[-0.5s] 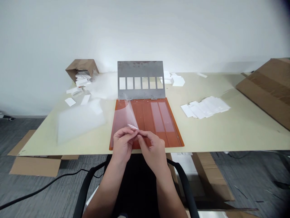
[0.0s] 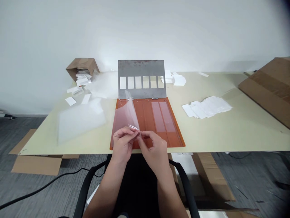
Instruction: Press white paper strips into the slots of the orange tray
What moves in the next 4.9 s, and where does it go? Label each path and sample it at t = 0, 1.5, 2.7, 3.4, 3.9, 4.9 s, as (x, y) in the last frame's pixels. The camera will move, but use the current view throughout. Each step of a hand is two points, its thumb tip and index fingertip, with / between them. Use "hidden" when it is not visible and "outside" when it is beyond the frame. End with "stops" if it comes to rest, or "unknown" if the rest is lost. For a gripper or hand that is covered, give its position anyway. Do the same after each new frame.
bunch of translucent plastic strips: (127, 116) (126, 117) (131, 113) (128, 110) (126, 114) (128, 112)
single translucent plastic strip: hidden (139, 121) (151, 115) (149, 119) (149, 117) (148, 116)
left hand: (139, 133)/(132, 134) (136, 134)/(126, 117) (136, 126)/(122, 111) (133, 124)/(116, 108) (129, 124)/(106, 109) (128, 125)/(114, 113)
right hand: (139, 137)/(139, 135) (147, 128)/(144, 130) (158, 133)/(156, 136) (155, 132)/(158, 131) (150, 131)/(151, 128) (132, 134)/(132, 129)

